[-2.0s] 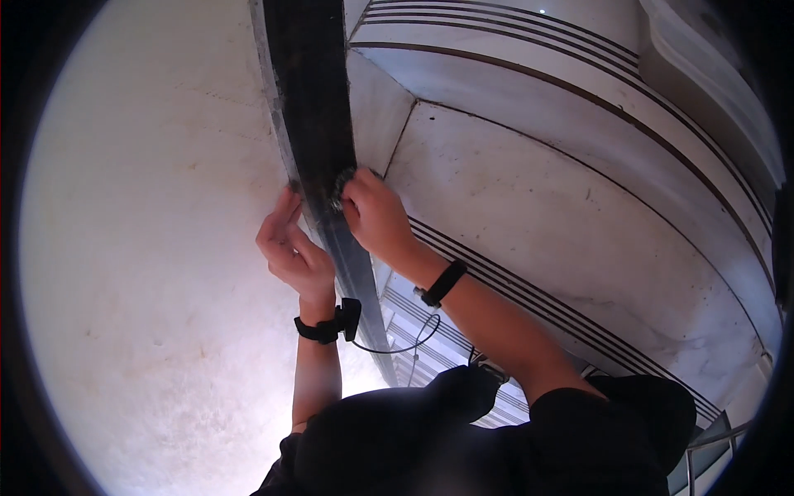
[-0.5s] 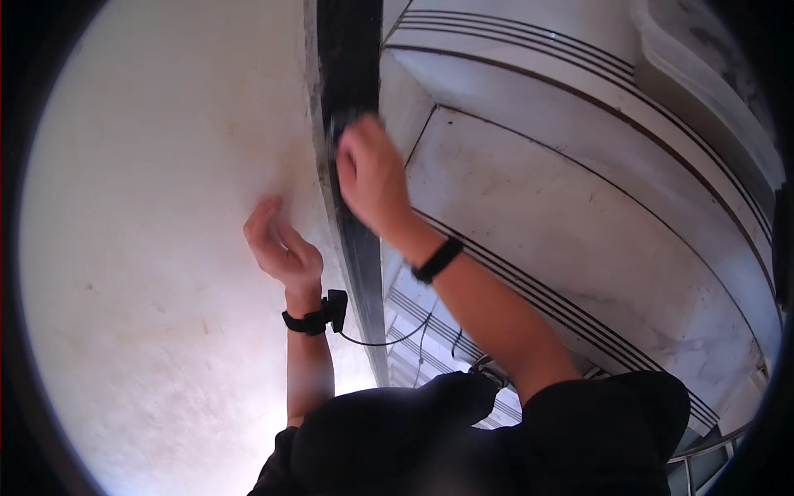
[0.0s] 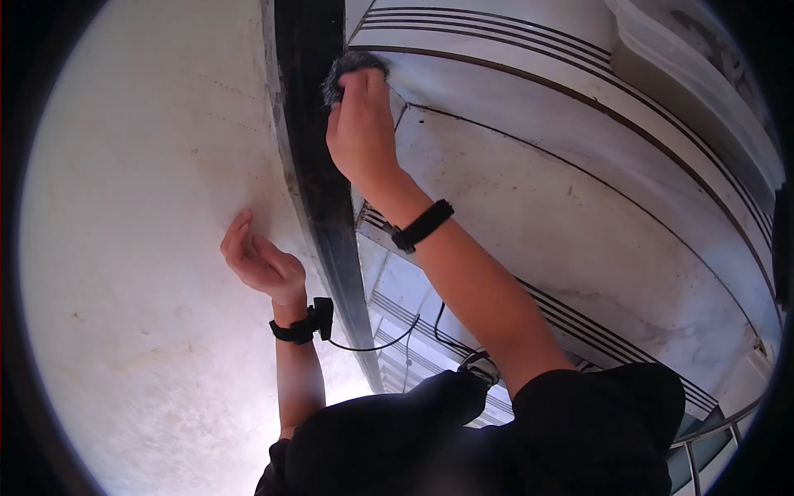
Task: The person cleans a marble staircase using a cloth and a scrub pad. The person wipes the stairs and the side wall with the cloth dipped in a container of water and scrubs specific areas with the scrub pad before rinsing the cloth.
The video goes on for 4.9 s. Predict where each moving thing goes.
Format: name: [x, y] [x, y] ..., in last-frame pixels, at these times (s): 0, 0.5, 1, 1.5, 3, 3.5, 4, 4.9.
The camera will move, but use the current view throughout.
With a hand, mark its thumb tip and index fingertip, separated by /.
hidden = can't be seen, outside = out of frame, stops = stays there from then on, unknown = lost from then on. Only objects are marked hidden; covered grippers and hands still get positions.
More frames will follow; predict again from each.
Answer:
steel wool scrub pad: [351, 74] [381, 86] [350, 231] [513, 212] [670, 281] [685, 353] stops
left hand: [254, 239]/[245, 224] [252, 238]/[244, 222] [253, 230]/[246, 214] [344, 181]/[347, 164] [451, 165]/[446, 138] outside unknown
right hand: [336, 121]/[340, 100] [347, 126]/[358, 99] [365, 267]/[368, 252] [488, 247]/[493, 236] [637, 303]/[647, 285] [751, 112]/[749, 105] unknown

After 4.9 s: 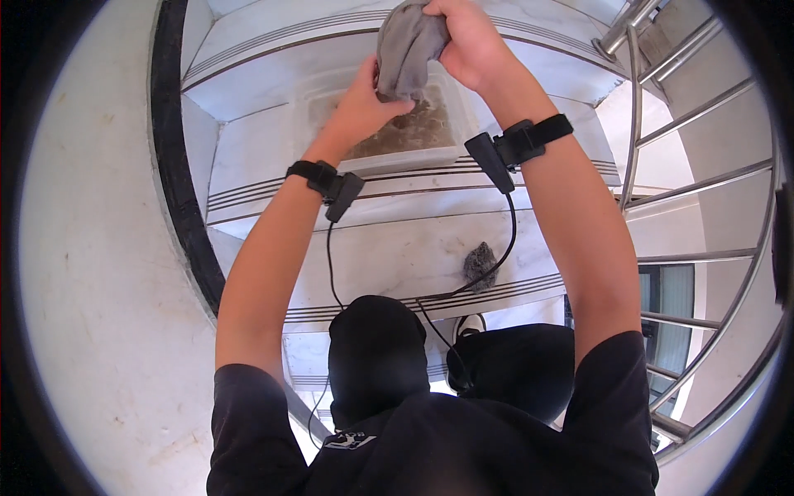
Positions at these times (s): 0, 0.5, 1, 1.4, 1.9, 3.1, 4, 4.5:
grey cloth: [408, 50] [395, 94] [374, 104] [368, 114] [368, 118] [390, 118] [373, 97] [367, 93]
left hand: [405, 99]/[378, 56] [347, 75]/[369, 66] [342, 67]/[357, 67] [352, 81]/[361, 81] [359, 82]/[366, 86] [378, 106]/[372, 112] [332, 24]/[347, 34] [385, 83]/[369, 79]
right hand: [422, 4]/[407, 2] [426, 63]/[425, 65] [391, 91]/[399, 77] [372, 95]/[380, 87] [373, 96]/[380, 92] [409, 115]/[412, 113] [378, 80]/[355, 88] [359, 145]/[351, 125]

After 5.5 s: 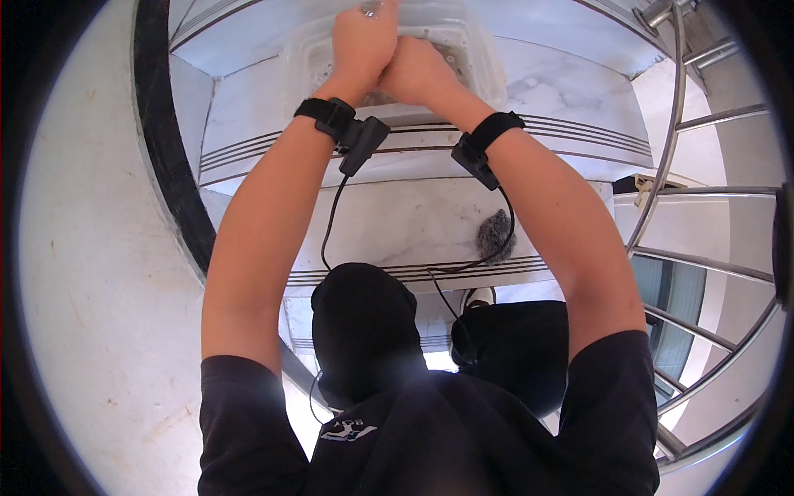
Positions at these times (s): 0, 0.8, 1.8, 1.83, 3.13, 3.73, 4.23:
grey cloth: [371, 12] [370, 46] hidden hidden [508, 71] [576, 117] [562, 219]
left hand: outside/[376, 16] outside/[373, 14] outside/[397, 7] outside/[399, 7] [408, 55]/[375, 65] [535, 132]/[530, 102] [551, 200]/[553, 179]
right hand: [364, 79]/[379, 70] [352, 81]/[357, 65] [359, 61]/[367, 53] [360, 62]/[367, 56] [520, 87]/[526, 58] [584, 141]/[591, 111] [588, 235]/[579, 207]

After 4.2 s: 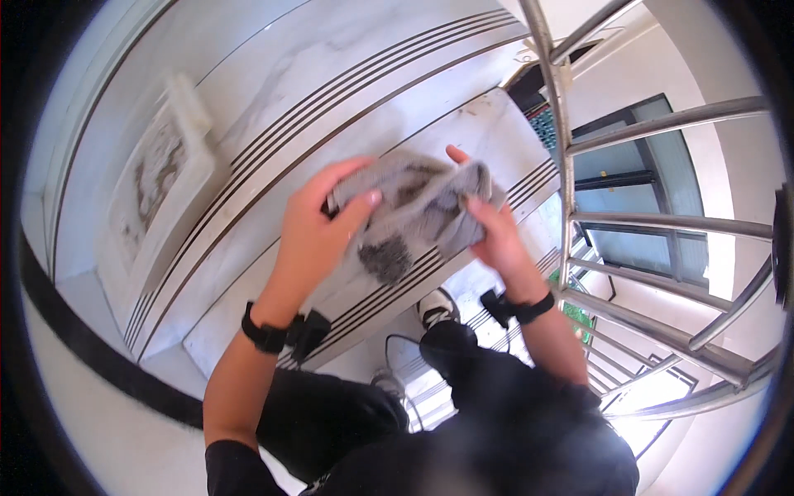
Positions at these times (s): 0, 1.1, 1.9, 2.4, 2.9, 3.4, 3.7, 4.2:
grey cloth: [416, 202] [440, 93] [484, 80] [485, 87] [481, 90] [498, 82] [432, 105] [495, 83]
left hand: [374, 195]/[367, 163] [324, 233]/[329, 221] [272, 420]/[276, 423] [291, 440]/[290, 436] [295, 447]/[293, 435] [276, 402]/[273, 398] [269, 401]/[266, 394] [257, 391]/[262, 391]
right hand: [466, 198]/[443, 161] [410, 101]/[424, 86] [500, 77]/[515, 63] [505, 78]/[517, 67] [466, 83]/[473, 80] [491, 72]/[507, 61] [390, 135]/[419, 101] [502, 69]/[521, 57]

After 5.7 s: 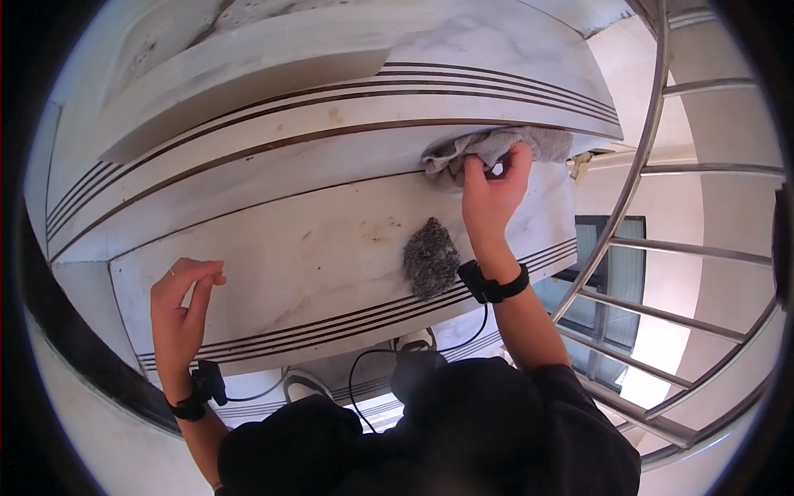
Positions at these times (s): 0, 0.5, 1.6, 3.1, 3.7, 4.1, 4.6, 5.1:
grey cloth: [494, 153] [449, 156] [259, 171] [191, 237] [196, 245] [177, 248] [426, 209] [437, 172]
left hand: [206, 277]/[216, 264] [204, 288]/[213, 276] [216, 286]/[223, 273] [184, 270]/[158, 246] [133, 284]/[130, 272] [190, 316]/[177, 295] [189, 275]/[188, 248] [116, 260]/[99, 242]
right hand: [470, 158]/[490, 150] [471, 142]/[483, 132] [311, 204]/[302, 198] [181, 262]/[186, 245] [258, 245]/[245, 185] [237, 328]/[211, 226] [479, 206]/[456, 173] [469, 152]/[451, 145]

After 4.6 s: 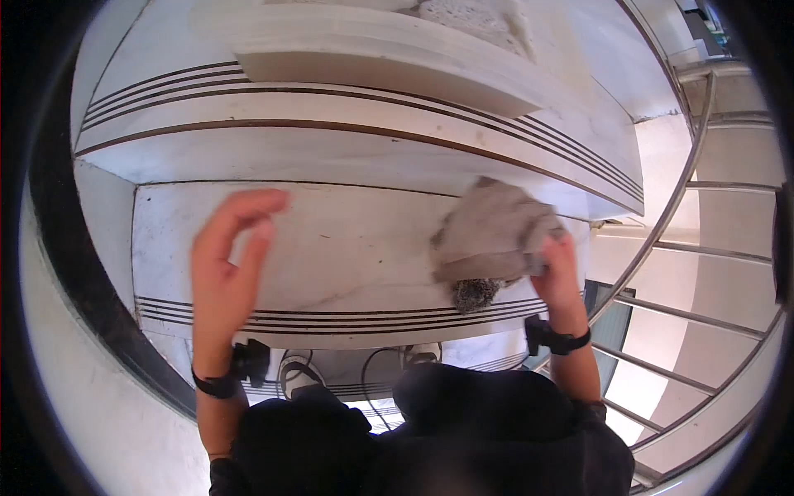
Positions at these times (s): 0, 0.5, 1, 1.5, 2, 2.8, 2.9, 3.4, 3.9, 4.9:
grey cloth: [494, 233] [501, 205] [325, 165] [129, 168] [98, 190] [284, 178] [221, 173] [123, 173] [212, 186] [139, 180]
left hand: [269, 229]/[276, 200] [158, 184]/[140, 159] [149, 202]/[131, 179] [106, 233]/[95, 214] [98, 244]/[91, 229] [104, 239]/[98, 226] [102, 241]/[97, 229] [99, 244]/[94, 231] [228, 206]/[189, 133] [139, 185]/[126, 162]
right hand: [541, 241]/[523, 210] [534, 196]/[518, 185] [359, 141]/[340, 137] [121, 146]/[133, 143] [100, 210]/[105, 180] [291, 173]/[294, 155] [223, 172]/[226, 155] [121, 186]/[134, 170] [202, 209]/[206, 156] [544, 100]/[571, 70]

